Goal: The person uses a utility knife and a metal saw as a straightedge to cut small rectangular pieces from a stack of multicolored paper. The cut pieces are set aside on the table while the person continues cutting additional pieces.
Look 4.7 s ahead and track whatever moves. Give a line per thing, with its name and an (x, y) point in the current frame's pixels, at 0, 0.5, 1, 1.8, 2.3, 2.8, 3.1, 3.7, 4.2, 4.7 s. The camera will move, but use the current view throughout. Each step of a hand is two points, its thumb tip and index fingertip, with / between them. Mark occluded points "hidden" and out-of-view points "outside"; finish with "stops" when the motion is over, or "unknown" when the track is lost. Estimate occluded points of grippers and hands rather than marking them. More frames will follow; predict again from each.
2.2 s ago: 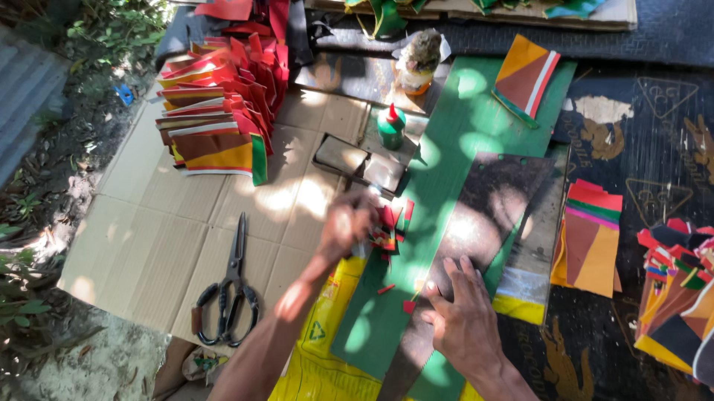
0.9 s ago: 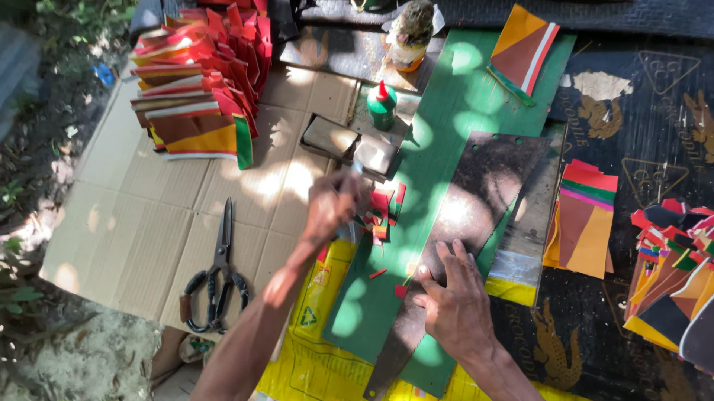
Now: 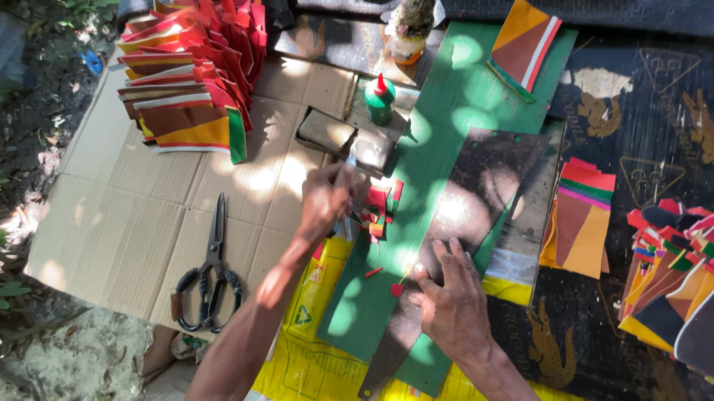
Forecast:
left hand: (356, 170)/(358, 197) (351, 169)/(354, 195) (356, 183)/(359, 193) (348, 191)/(358, 189) (361, 180)/(359, 175) (339, 188)/(349, 188) (350, 189)/(359, 182) (353, 187)/(355, 185) (356, 176)/(354, 174) (360, 186)/(363, 188)

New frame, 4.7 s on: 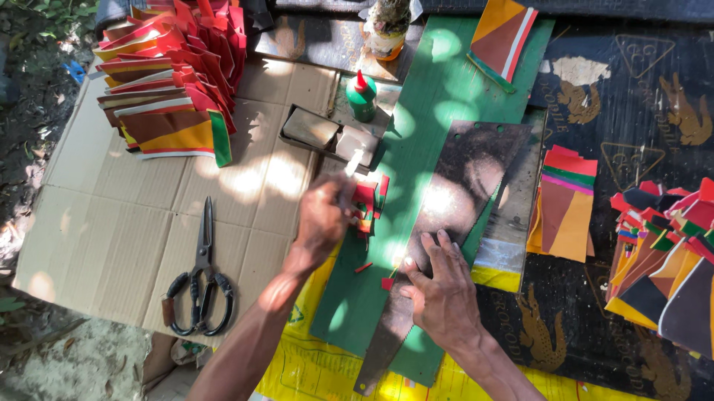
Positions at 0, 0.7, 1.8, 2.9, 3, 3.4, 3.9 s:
light blue utility knife: (347, 175) (350, 178) (343, 177) (344, 176) (345, 180) (342, 165) (318, 174)
left hand: (348, 182)/(351, 184) (347, 174)/(346, 174) (343, 171)/(349, 186) (341, 168)/(348, 185) (344, 178)/(350, 185) (340, 174)/(335, 179) (315, 173)/(321, 194)

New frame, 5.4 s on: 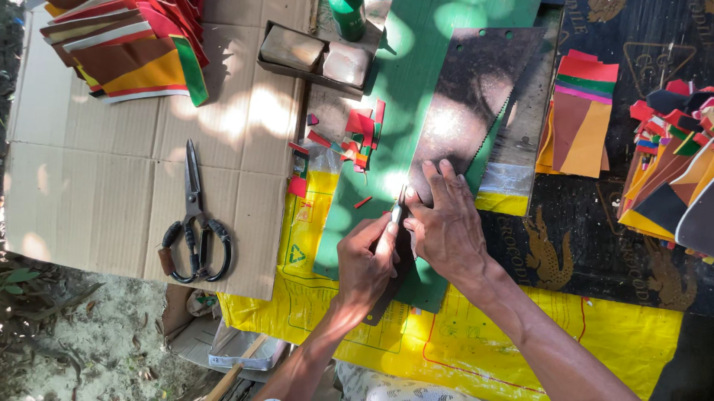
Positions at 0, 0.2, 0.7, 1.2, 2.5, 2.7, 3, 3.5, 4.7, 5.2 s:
light blue utility knife: (396, 214) (396, 209) (394, 207) (395, 212) (380, 253) (377, 253) (394, 210) (395, 211) (386, 226) (395, 208)
left hand: (394, 226)/(400, 215) (392, 217)/(396, 207) (391, 218)/(395, 208) (391, 228)/(394, 214) (375, 273)/(378, 253) (372, 269)/(375, 258) (391, 221)/(395, 208) (393, 224)/(399, 211) (380, 243)/(386, 231) (392, 220)/(398, 206)

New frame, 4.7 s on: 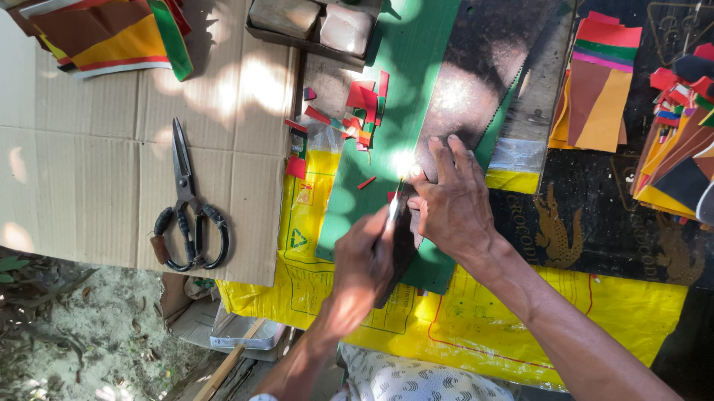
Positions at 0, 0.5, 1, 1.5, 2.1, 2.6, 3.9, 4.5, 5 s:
light blue utility knife: (393, 208) (402, 188) (402, 192) (387, 231) (400, 186) (399, 197) (398, 200) (396, 202) (371, 220)
left hand: (386, 226)/(393, 213) (399, 201)/(405, 186) (397, 216)/(401, 203) (381, 256)/(386, 235) (398, 199)/(404, 185) (399, 205)/(401, 192) (395, 214)/(399, 199) (394, 217)/(398, 208) (380, 227)/(373, 214)

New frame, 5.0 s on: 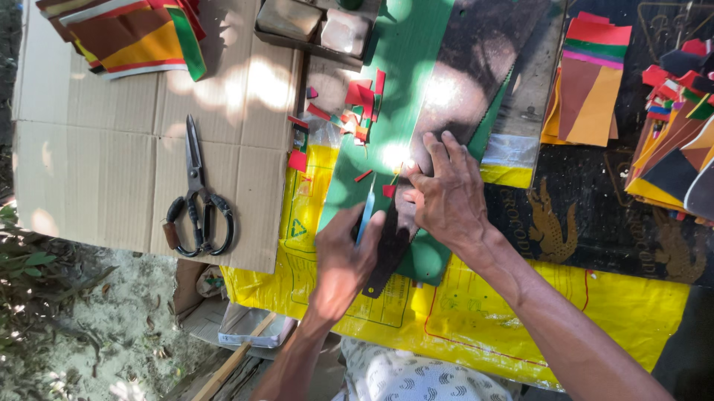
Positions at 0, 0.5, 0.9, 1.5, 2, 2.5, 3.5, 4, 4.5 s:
light blue utility knife: (366, 214) (311, 197) (337, 272) (160, 218) (224, 221) (255, 220) (284, 232) (289, 226) (262, 212)
metal saw blade: (450, 109) (450, 109) (441, 114) (359, 108) (390, 87) (402, 99) (406, 113) (409, 98) (401, 95)
striped sheet with brown and yellow panels: hidden hidden (439, 192) (419, 166) (598, 86) (598, 71) stops
striped sheet with black and yellow panels: (701, 187) (701, 187) (701, 187) (701, 187) (701, 187) (701, 187) outside outside (567, 183)
left hand: (374, 221)/(368, 209) (325, 187)/(317, 193) (364, 286)/(351, 283) (208, 213)/(194, 217) (257, 218)/(247, 221) (275, 227)/(272, 216) (309, 235)/(303, 228) (314, 231)/(316, 229) (290, 219)/(294, 218)
right hand: (408, 193)/(410, 172) (408, 193)/(405, 167) (455, 194)/(455, 173) (411, 187)/(392, 174) (618, 51)/(645, 6) (535, 90)/(649, 25) outside outside (593, 169)/(630, 126)

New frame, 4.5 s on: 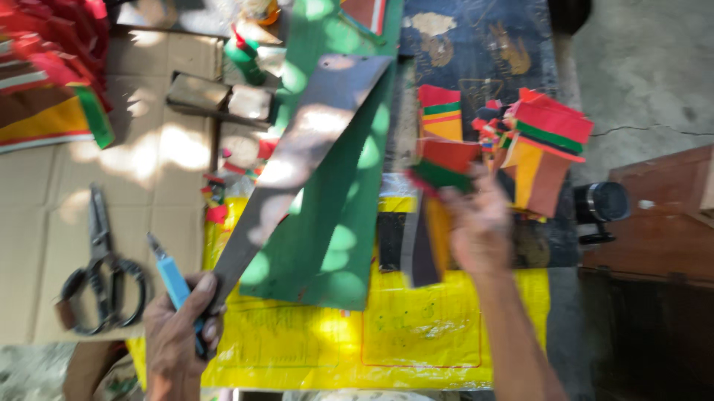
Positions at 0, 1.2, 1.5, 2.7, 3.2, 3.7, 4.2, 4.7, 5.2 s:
light blue utility knife: (173, 281) (239, 298) (279, 338) stops
metal saw blade: (299, 156) (320, 162) (343, 176) (350, 182) (353, 185) stops
striped sheet with black and yellow panels: (436, 207) (340, 220) (323, 213) stops
left hand: (206, 282)/(210, 282) (269, 300)/(276, 304) (304, 334)/(309, 333) (304, 326)/(307, 326) (304, 329)/(307, 334) (305, 327)/(306, 339) (302, 330)/(306, 341) stops
right hand: (443, 191)/(458, 160) (331, 272)/(352, 216) (348, 223)/(358, 195) (328, 209)/(328, 184) (331, 210)/(332, 184) (330, 211)/(331, 184) (330, 211)/(333, 185) (325, 228)/(331, 189) (328, 251)/(330, 187)

